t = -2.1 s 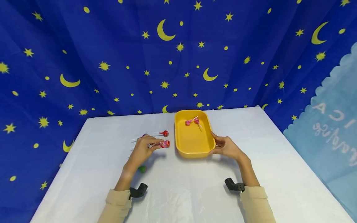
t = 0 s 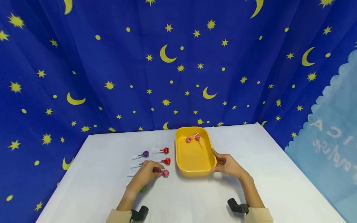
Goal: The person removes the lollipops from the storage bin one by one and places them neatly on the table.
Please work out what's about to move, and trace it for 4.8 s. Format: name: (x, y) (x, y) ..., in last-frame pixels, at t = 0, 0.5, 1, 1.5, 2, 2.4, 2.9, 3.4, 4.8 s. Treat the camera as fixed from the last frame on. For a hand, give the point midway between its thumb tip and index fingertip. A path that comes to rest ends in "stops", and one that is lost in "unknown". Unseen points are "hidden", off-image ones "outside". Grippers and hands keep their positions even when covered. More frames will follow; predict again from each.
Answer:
pink lollipop: (189, 140) (189, 140) (189, 140) (189, 140) (189, 140) (189, 139) (190, 141) (190, 151) (192, 158)
left hand: (162, 172) (162, 168) (163, 161) (181, 145) (190, 140) (189, 141) (190, 143) (188, 152) (189, 157)

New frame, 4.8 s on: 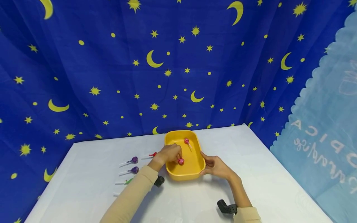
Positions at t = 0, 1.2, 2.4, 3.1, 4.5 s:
pink lollipop: (181, 161) (176, 154) (165, 157) (159, 164) (154, 190)
left hand: (179, 161) (174, 154) (163, 158) (157, 166) (151, 191)

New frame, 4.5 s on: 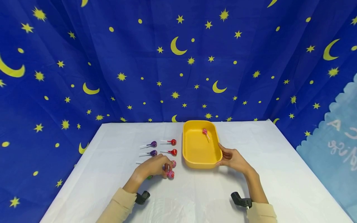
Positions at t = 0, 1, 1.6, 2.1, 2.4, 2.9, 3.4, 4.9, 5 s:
pink lollipop: (205, 132) (205, 132) (205, 132) (205, 132) (205, 132) (205, 132) (205, 133) (202, 141) (202, 142)
left hand: (168, 175) (168, 173) (182, 148) (192, 144) (197, 141) (202, 138) (205, 134) (198, 144) (197, 144)

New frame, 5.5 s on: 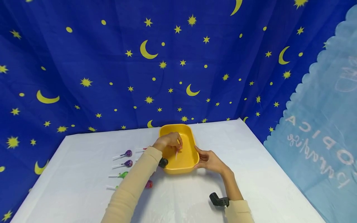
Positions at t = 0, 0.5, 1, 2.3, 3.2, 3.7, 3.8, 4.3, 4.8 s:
pink lollipop: (178, 149) (176, 150) (176, 149) (177, 156) (161, 188) (144, 199) (143, 198) stops
left hand: (179, 149) (175, 153) (176, 149) (178, 159) (159, 195) (144, 204) (143, 203) (143, 199) (143, 197)

